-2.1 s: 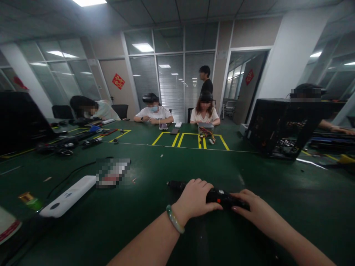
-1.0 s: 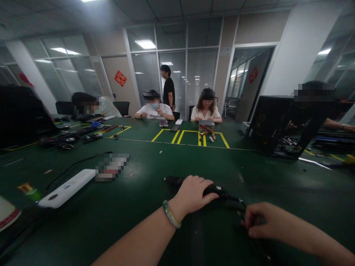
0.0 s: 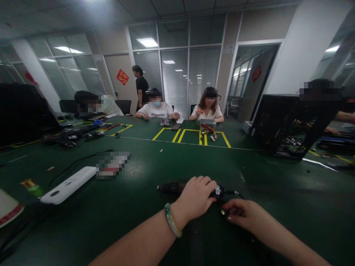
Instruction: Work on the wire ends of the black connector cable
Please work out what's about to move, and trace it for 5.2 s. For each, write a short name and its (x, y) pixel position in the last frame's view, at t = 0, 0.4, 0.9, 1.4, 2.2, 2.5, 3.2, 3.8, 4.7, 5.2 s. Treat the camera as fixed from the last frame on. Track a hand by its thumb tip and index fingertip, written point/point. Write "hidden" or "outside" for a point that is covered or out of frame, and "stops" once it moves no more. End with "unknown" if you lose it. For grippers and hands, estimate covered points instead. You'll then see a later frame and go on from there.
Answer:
black connector cable: (227, 212) (231, 213) (223, 213) (225, 208) (229, 204) (228, 204) stops
left hand: (217, 200)/(216, 189) (222, 207)/(221, 194) (222, 211)/(223, 203) (222, 206)/(220, 200) (221, 204)/(222, 200) (222, 205)/(223, 200) stops
right hand: (230, 218)/(224, 213) (235, 218)/(235, 219) (224, 218)/(226, 221) (227, 211)/(230, 215) (232, 208)/(232, 210) (231, 208)/(231, 210) (228, 206)/(226, 208) stops

